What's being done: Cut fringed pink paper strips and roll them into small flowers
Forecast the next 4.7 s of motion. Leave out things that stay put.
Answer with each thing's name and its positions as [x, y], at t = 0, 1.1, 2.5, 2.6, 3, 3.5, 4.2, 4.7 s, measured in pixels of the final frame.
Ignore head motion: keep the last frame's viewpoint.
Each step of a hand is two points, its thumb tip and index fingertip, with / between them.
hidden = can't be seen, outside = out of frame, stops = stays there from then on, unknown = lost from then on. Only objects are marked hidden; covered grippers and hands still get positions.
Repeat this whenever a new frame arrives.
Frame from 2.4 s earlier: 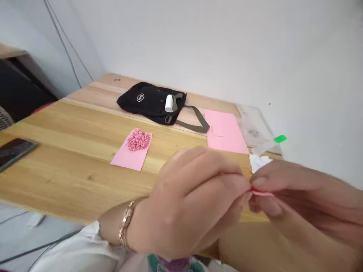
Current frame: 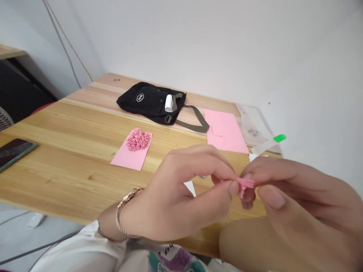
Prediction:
small fringed pink paper strip: [244, 185] [246, 194] [250, 196] [249, 196] [251, 192] [254, 191] stops
left hand: [239, 184]/[246, 197] [240, 189]/[248, 206] [248, 191]/[256, 210] [242, 190]/[253, 208] [238, 188]/[250, 204] [238, 184]/[248, 203] [240, 184]/[249, 206] [240, 185]/[248, 208]
right hand: [255, 180]/[251, 186] [248, 186]/[247, 191] [248, 189]/[254, 191] [248, 189]/[251, 188] [255, 185]/[252, 185] [251, 189]/[249, 181] [254, 190]/[252, 187] [255, 189]/[252, 189]

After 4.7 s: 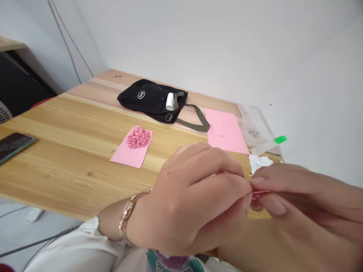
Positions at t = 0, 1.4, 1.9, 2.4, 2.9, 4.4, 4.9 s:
left hand: [243, 185]/[250, 209] [243, 181]/[244, 206] [242, 183]/[239, 204] [241, 182]/[239, 203] [241, 181]/[239, 205] [238, 182]/[242, 204] [240, 182]/[245, 201]
right hand: [257, 190]/[255, 190] [261, 193]/[257, 187] [258, 190]/[257, 187] [254, 190]/[255, 185] [256, 195]/[258, 187] [255, 197]/[259, 189] unknown

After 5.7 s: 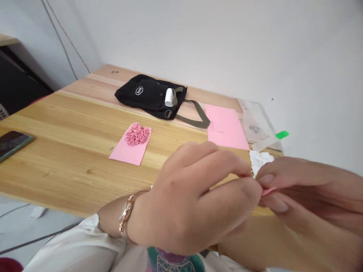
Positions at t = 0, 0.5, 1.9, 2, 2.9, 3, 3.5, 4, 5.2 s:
small fringed pink paper strip: [267, 191] [266, 188] [254, 180] [254, 180] [260, 184] [260, 184] [261, 185] [263, 185] [272, 196]
left hand: [244, 176]/[248, 198] [245, 178]/[247, 200] [248, 178]/[261, 194] [250, 180]/[261, 196] [249, 182]/[260, 194] [248, 181]/[265, 198] [250, 183]/[264, 200] [249, 184]/[273, 206] [257, 186]/[249, 217]
right hand: [256, 187]/[257, 185] [254, 194]/[260, 183] [249, 184]/[246, 168] [250, 184]/[246, 169] [245, 185]/[252, 173] [245, 187]/[251, 172] [251, 190]/[253, 172] [254, 187]/[252, 174] [262, 193]/[259, 181]

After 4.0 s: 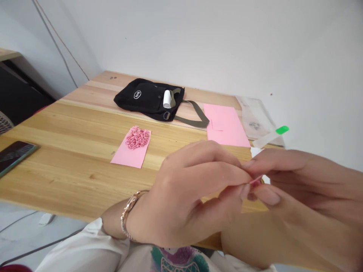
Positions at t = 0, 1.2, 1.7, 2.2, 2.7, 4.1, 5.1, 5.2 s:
small fringed pink paper strip: [255, 181] [264, 191] [265, 191] [266, 192] [262, 191] [244, 174] [250, 187] [251, 191]
left hand: [241, 180]/[264, 200] [248, 182]/[243, 213] [252, 194]/[242, 212] [244, 185]/[244, 206] [246, 188]/[260, 202] [245, 176]/[250, 190] [265, 188]/[259, 203] [270, 192]/[259, 206]
right hand: [248, 183]/[245, 170] [257, 188]/[252, 176] [253, 187]/[249, 177] [250, 190]/[251, 177] [240, 205]/[249, 177] [248, 183]/[240, 170] [254, 170]/[243, 171] [253, 169]/[245, 177]

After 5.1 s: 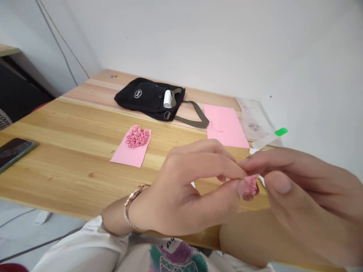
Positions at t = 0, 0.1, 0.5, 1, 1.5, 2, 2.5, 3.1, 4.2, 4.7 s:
small fringed pink paper strip: [251, 186] [252, 190] [252, 191] [253, 194] [255, 197] [253, 190] [251, 187] [254, 196] [176, 203] [175, 205]
left hand: [265, 187]/[259, 202] [270, 191]/[259, 205] [271, 192]/[257, 208] [272, 194]/[259, 213] [272, 196]/[253, 212] [258, 191]/[253, 208] [245, 184]/[252, 206] [254, 192]/[262, 210] [169, 199]/[171, 200] [175, 211]/[174, 206]
right hand: [255, 170]/[243, 170] [254, 169]/[246, 176] [251, 180]/[250, 177] [251, 181]/[249, 178] [252, 183]/[247, 181] [250, 186]/[247, 176] [242, 180]/[244, 175] [244, 182]/[246, 179] [216, 190]/[213, 192] [186, 217]/[184, 218]

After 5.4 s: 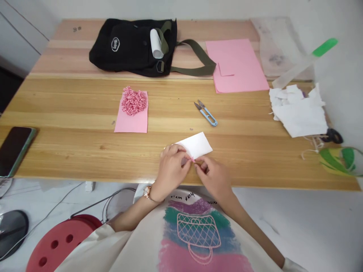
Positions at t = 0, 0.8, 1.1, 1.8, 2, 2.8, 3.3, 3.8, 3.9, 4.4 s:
small fringed pink paper strip: [193, 160] hidden hidden [198, 61] [201, 64] [218, 43] [231, 49] hidden hidden hidden

